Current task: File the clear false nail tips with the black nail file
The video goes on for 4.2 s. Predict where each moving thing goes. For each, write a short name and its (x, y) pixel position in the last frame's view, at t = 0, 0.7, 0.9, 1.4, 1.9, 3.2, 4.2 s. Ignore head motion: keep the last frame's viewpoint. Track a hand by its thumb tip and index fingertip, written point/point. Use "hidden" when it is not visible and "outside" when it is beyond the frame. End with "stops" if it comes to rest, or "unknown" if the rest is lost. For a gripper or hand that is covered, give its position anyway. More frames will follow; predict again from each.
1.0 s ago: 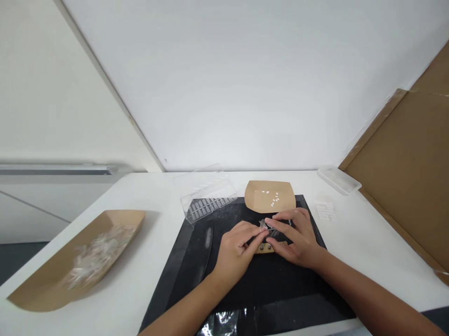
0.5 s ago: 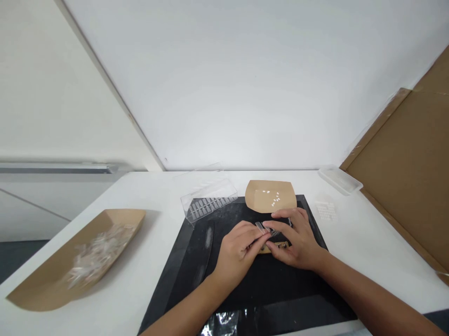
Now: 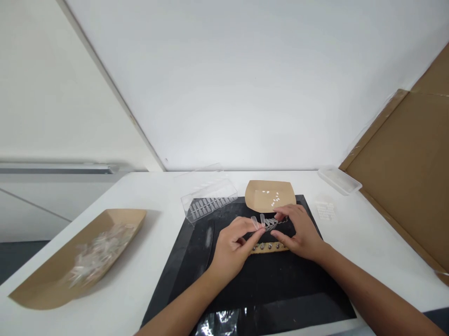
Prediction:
right hand: (274, 231)/(274, 212) (277, 222)/(274, 209) (275, 226)/(276, 207) stops

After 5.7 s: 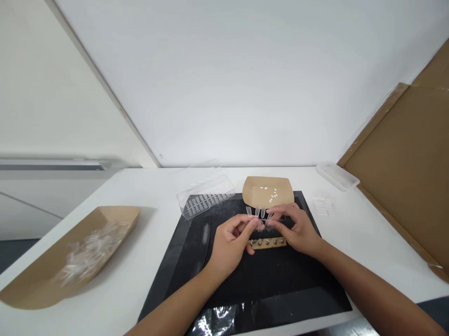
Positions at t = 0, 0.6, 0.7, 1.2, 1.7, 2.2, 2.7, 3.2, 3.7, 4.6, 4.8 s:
strip of clear nail tips: (262, 217) (263, 216) (263, 216) (267, 218) (265, 219) (266, 218) (265, 219) (265, 220) (266, 224) (295, 204) (298, 206)
left hand: (260, 220)/(259, 221) (259, 220)/(259, 218) (259, 221)/(259, 219) (261, 223)/(264, 222) (259, 222)/(260, 221) (261, 225)/(264, 224) (261, 224)/(264, 222) (262, 227)/(266, 226) (261, 226)/(265, 228) (251, 221)/(257, 217) (241, 217)/(247, 201)
right hand: (269, 222)/(267, 213) (270, 218)/(271, 203) (270, 218)/(270, 205) (268, 221)/(264, 213) (269, 220)/(265, 220) (267, 224)/(261, 215) (268, 223)/(262, 222) (267, 227)/(257, 218) (268, 227)/(256, 221) (302, 202)/(299, 200) (302, 205)/(297, 203)

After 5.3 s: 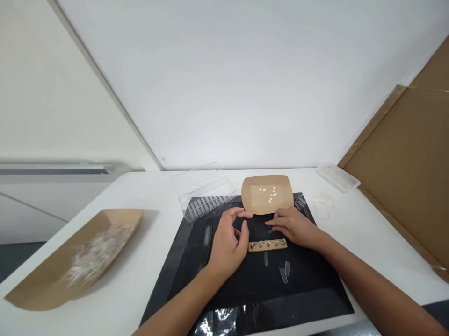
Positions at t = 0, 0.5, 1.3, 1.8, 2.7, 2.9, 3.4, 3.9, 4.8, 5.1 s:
black nail file: (204, 255) (204, 255) (204, 255) (204, 255) (204, 255) (204, 255) (202, 255) (227, 206) (251, 202) (248, 201)
small brown paper tray: (267, 194) (267, 193) (265, 194) (265, 205) (260, 207) stops
clear false nail tip: hidden hidden (280, 232) (288, 232) (290, 230) hidden hidden hidden (262, 192) (258, 191)
left hand: (245, 223)/(243, 211) (245, 216)/(251, 205) (246, 216)/(250, 216) (251, 230)/(254, 230) (230, 222)/(232, 212) (197, 240)/(184, 236) (202, 255)/(195, 254) (225, 214)/(220, 215) (250, 209)/(255, 211) (249, 208)/(253, 214)
right hand: (273, 228)/(266, 226) (278, 229)/(276, 228) (282, 234)/(281, 231) (288, 234)/(289, 234) (293, 227)/(293, 231) (298, 224)/(297, 227) (295, 227)/(295, 231) (296, 221)/(297, 224) (264, 193)/(267, 199) (261, 192)/(263, 197)

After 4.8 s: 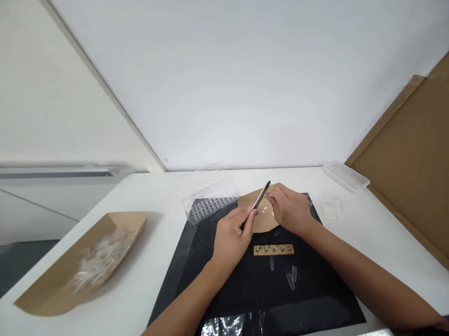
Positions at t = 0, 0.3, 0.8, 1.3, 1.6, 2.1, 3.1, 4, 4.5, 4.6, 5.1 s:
clear false nail tip: (267, 195) (263, 194) (267, 193) (265, 195) (264, 195) (263, 195) (260, 205) (261, 202) (262, 194) (262, 201) (260, 202)
left hand: (254, 212)/(260, 214) (253, 211)/(257, 217) (254, 213)/(258, 219) (254, 213)/(260, 218) (254, 214)/(260, 216) (254, 213)/(261, 214) (253, 212)/(259, 218) (257, 216)/(260, 226) (256, 216)/(261, 225) stops
right hand: (269, 195)/(272, 201) (266, 194)/(268, 200) (269, 193)/(271, 199) (267, 193)/(271, 201) (266, 194)/(270, 201) (266, 195)/(270, 201) (261, 203)/(265, 209) (262, 200)/(267, 208) (265, 194)/(269, 203) (264, 196)/(268, 204) (262, 199)/(266, 207)

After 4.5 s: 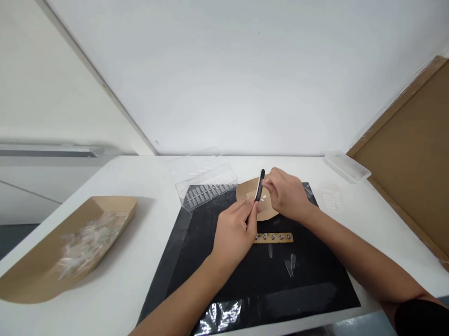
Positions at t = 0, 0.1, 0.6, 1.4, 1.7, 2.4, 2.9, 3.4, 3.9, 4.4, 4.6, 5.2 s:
left hand: (257, 204)/(262, 214) (258, 204)/(263, 214) (255, 204)/(262, 211) (256, 205)/(262, 212) (255, 203)/(261, 210) (257, 205)/(263, 211) (256, 204)/(261, 212) (258, 204)/(263, 212) (257, 204)/(262, 211) (257, 204)/(262, 212) (257, 205)/(263, 214) (254, 201)/(249, 188)

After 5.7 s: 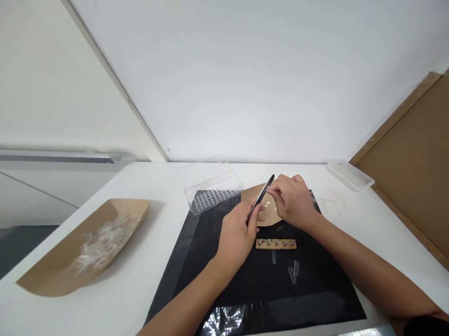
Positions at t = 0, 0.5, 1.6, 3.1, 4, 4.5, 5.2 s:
black nail file: (258, 201) (257, 204) (255, 203) (256, 202) (235, 208) (213, 242) hidden
clear false nail tip: (268, 189) (263, 195) (259, 203) (263, 193) (271, 221) (274, 237) (274, 240)
left hand: (258, 207)/(263, 203) (258, 208)/(265, 216) (257, 207)/(261, 215) (257, 208)/(262, 215) (238, 211)/(240, 221) (213, 243)/(213, 238) (271, 238)/(274, 242)
right hand: (270, 189)/(272, 195) (267, 192)/(270, 200) (264, 197)/(267, 205) (268, 191)/(269, 200) (278, 219)/(281, 229) (280, 236)/(287, 247) (276, 245)/(285, 259)

